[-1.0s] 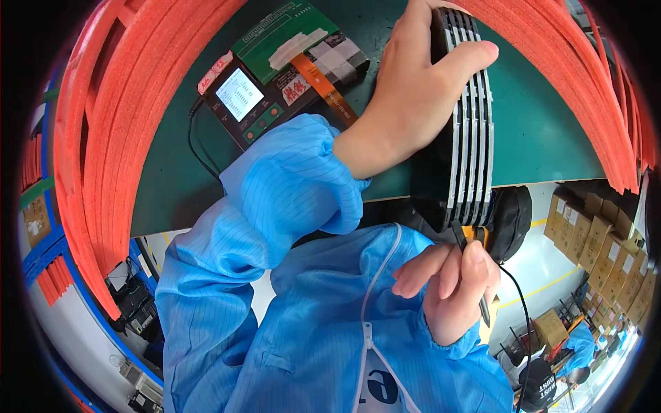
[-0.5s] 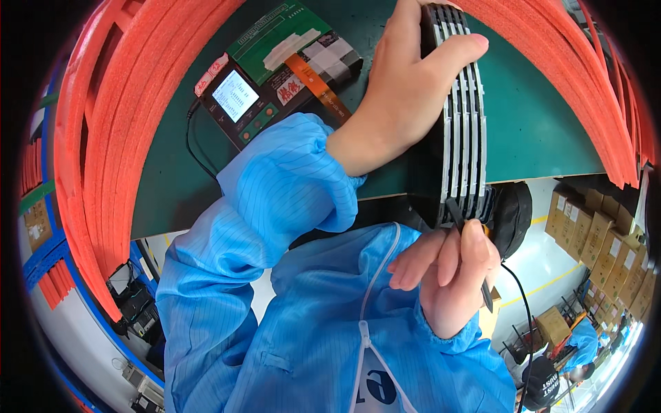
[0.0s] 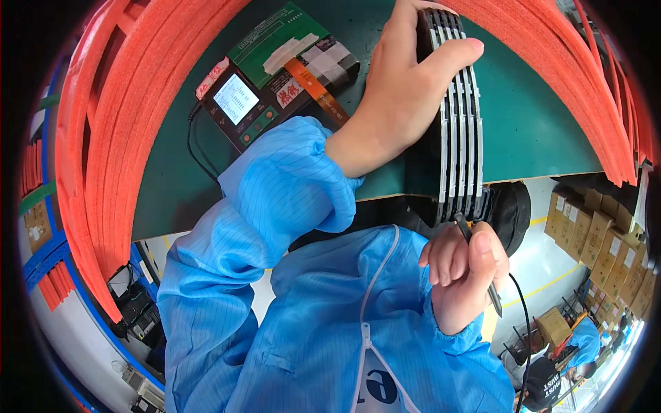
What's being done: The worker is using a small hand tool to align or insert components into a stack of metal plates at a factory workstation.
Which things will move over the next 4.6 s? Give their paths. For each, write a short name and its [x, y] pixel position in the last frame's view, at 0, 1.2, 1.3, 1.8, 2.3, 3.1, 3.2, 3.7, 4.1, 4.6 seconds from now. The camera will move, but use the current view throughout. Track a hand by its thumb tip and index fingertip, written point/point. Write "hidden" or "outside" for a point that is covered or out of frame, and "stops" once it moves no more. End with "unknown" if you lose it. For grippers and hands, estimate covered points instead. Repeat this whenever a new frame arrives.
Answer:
thin black pry tool: [480, 262] [485, 249] [486, 260] [484, 271] [478, 263] [480, 258] [469, 259] [493, 244] [479, 225] [489, 220]
left hand: [475, 43]/[456, 27] [470, 43]/[454, 29] [471, 43]/[454, 29] [471, 44]/[454, 29] [471, 45]/[455, 26] [476, 54]/[442, 23] [476, 54]/[443, 22] [475, 48]/[448, 27] [472, 53]/[452, 31] [480, 59]/[451, 34]
right hand: [490, 226]/[456, 272] [489, 214]/[455, 264] [490, 220]/[456, 269] [475, 235]/[445, 274] [453, 243]/[474, 243] [476, 272]/[487, 249] [465, 269]/[477, 247] [479, 249]/[485, 228] [476, 226]/[474, 213] [473, 215]/[464, 219]

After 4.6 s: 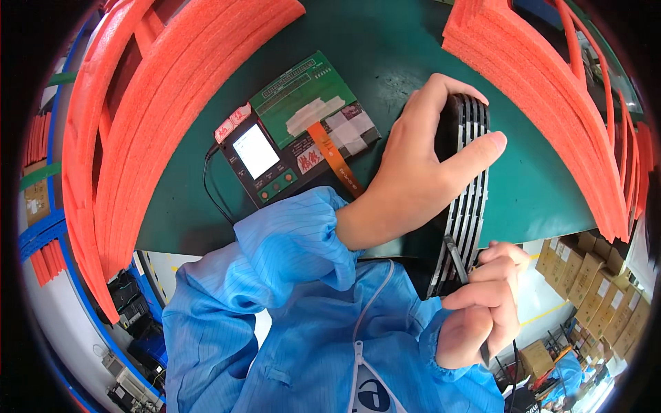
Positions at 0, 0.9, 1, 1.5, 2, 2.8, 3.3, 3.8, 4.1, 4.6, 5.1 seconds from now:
stack of black and silver phone screen plates: [466, 194] [466, 194] [465, 195] [464, 196] [466, 196] [462, 192] [457, 194] [453, 193] [452, 190] [447, 186] [449, 185]
thin black pry tool: [470, 296] [471, 282] [470, 287] [470, 296] [486, 259] [482, 255] [503, 248] [532, 223] [512, 175] stops
left hand: [495, 144]/[473, 109] [489, 135]/[476, 108] [488, 136]/[475, 110] [485, 136]/[475, 109] [423, 69]/[480, 109] [459, 120]/[469, 99] [485, 170]/[466, 97] [479, 150]/[475, 106] [482, 143]/[477, 104] [482, 135]/[477, 103] [461, 102]/[451, 77]
right hand: [457, 291]/[449, 291] [469, 279]/[449, 291] [468, 278]/[449, 292] [463, 285]/[446, 289] [476, 251]/[456, 254] [467, 258]/[450, 252] [484, 225]/[467, 230] [534, 213]/[525, 201] [511, 209]/[529, 188] [401, 254]/[455, 211] [417, 261]/[470, 231]

